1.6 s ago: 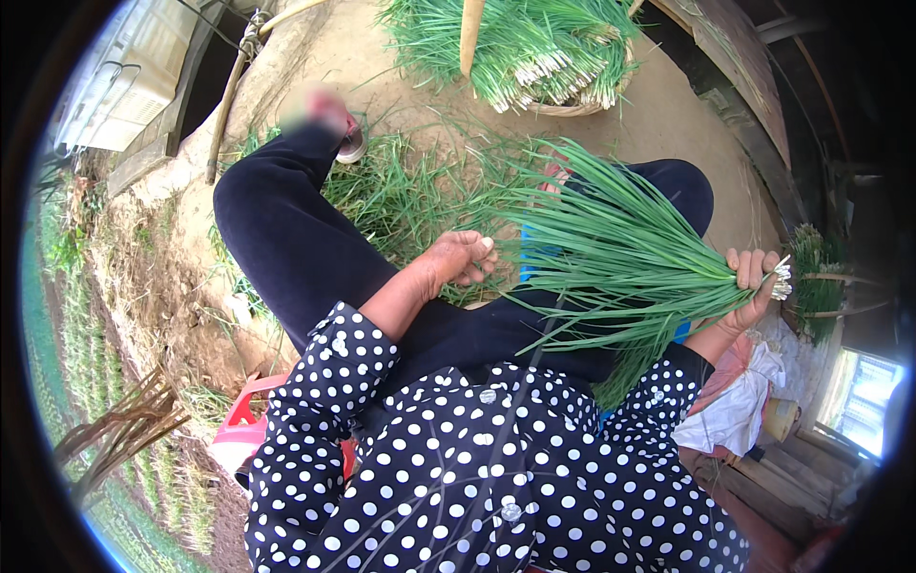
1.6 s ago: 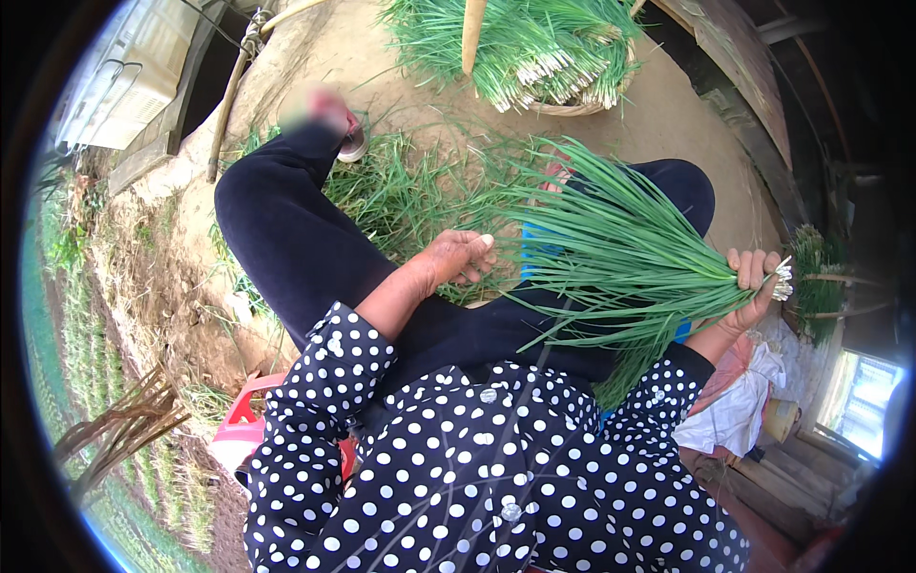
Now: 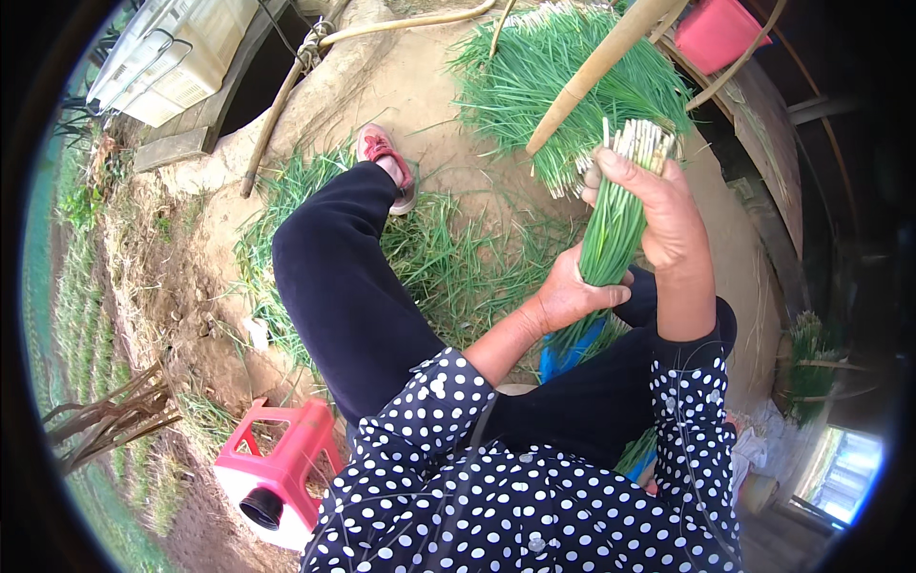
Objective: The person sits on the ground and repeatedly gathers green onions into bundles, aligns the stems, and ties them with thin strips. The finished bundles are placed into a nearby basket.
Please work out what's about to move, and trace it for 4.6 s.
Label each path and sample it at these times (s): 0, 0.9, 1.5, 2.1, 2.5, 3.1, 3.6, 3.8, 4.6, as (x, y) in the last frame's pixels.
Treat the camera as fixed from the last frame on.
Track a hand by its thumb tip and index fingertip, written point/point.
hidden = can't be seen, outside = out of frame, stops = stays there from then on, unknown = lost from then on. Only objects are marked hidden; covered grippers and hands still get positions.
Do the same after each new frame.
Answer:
bunch of green onions: (614, 232) (551, 308) (647, 234) (696, 446) (616, 377) (606, 372) hidden hidden hidden
left hand: (625, 293)/(619, 241) (554, 287)/(561, 288) (592, 352)/(591, 292) (500, 308)/(497, 282) (483, 316)/(482, 296) (479, 334)/(482, 313) (500, 335)/(499, 312) (507, 333)/(507, 310) (511, 319)/(506, 303)
right hand: (612, 162)/(605, 151) (511, 269)/(526, 260) (645, 234)/(657, 195) (694, 435)/(708, 430) (620, 369)/(641, 371) (611, 362)/(636, 368) (635, 374)/(651, 367) (696, 310)/(700, 301) (620, 161)/(621, 155)

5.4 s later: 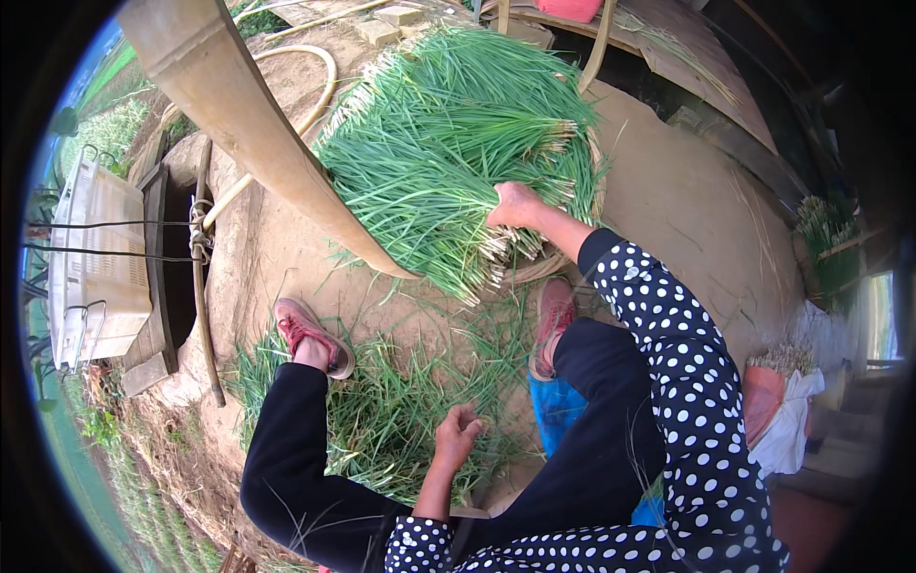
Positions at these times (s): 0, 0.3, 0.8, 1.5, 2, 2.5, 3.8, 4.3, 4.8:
bunch of green onions: (426, 208) (427, 207) (418, 224) (421, 206) (417, 213) (423, 214) (544, 529) (469, 443) (453, 430)
left hand: (478, 423)/(471, 408) (479, 424)/(470, 410) (482, 418)/(475, 403) (421, 233)/(458, 214) (404, 231)/(437, 215) (423, 231)/(456, 228) (558, 542)/(568, 432) (491, 473)/(508, 424) (473, 461)/(478, 412)
right hand: (489, 224)/(495, 192) (484, 226)/(493, 190) (479, 253)/(486, 226) (466, 238)/(467, 231) (441, 256)/(469, 231) (450, 278)/(448, 246) (636, 494)/(609, 470) (510, 402)/(514, 275) (516, 407)/(482, 364)

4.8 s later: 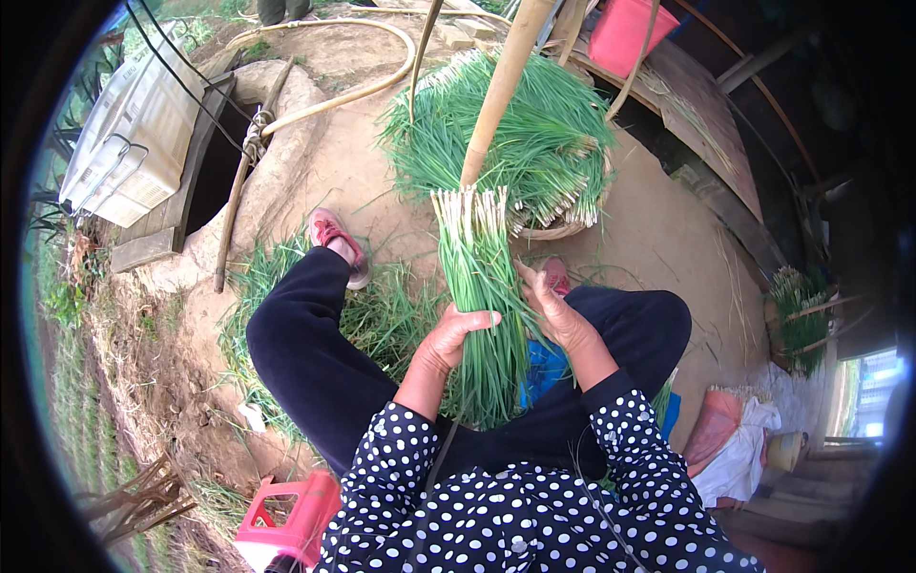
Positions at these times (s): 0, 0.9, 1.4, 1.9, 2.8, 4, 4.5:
bunch of green onions: (484, 294) (475, 299) (522, 326) (513, 337) (452, 285) (458, 297) (448, 295)
left hand: (497, 319)/(503, 289) (486, 306)/(490, 289) (502, 295)/(518, 300) (488, 306)/(505, 309) (490, 331)/(485, 307) (486, 358)/(480, 328) (477, 349)/(470, 322)
right hand: (542, 274)/(507, 266) (492, 321)/(503, 274) (514, 343)/(513, 298) (493, 342)/(492, 314) (555, 357)/(536, 326) (506, 220)/(508, 225) (575, 244)/(572, 238)

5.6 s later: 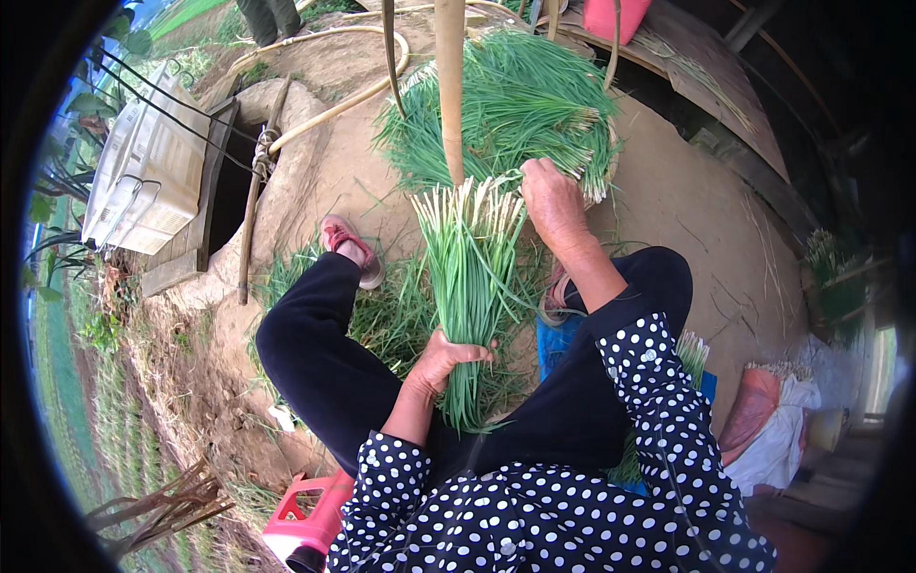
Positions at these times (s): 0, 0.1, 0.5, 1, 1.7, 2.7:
left hand: (485, 354)/(487, 325) (481, 354)/(483, 324) (485, 351)/(485, 323) (491, 354)/(493, 328) (484, 346)/(482, 319) (483, 339)/(459, 308)
right hand: (529, 179)/(531, 173) (570, 156)/(571, 150) (519, 223)/(515, 197) (481, 256)/(481, 250) (554, 265)/(545, 260) (486, 310)/(492, 312)

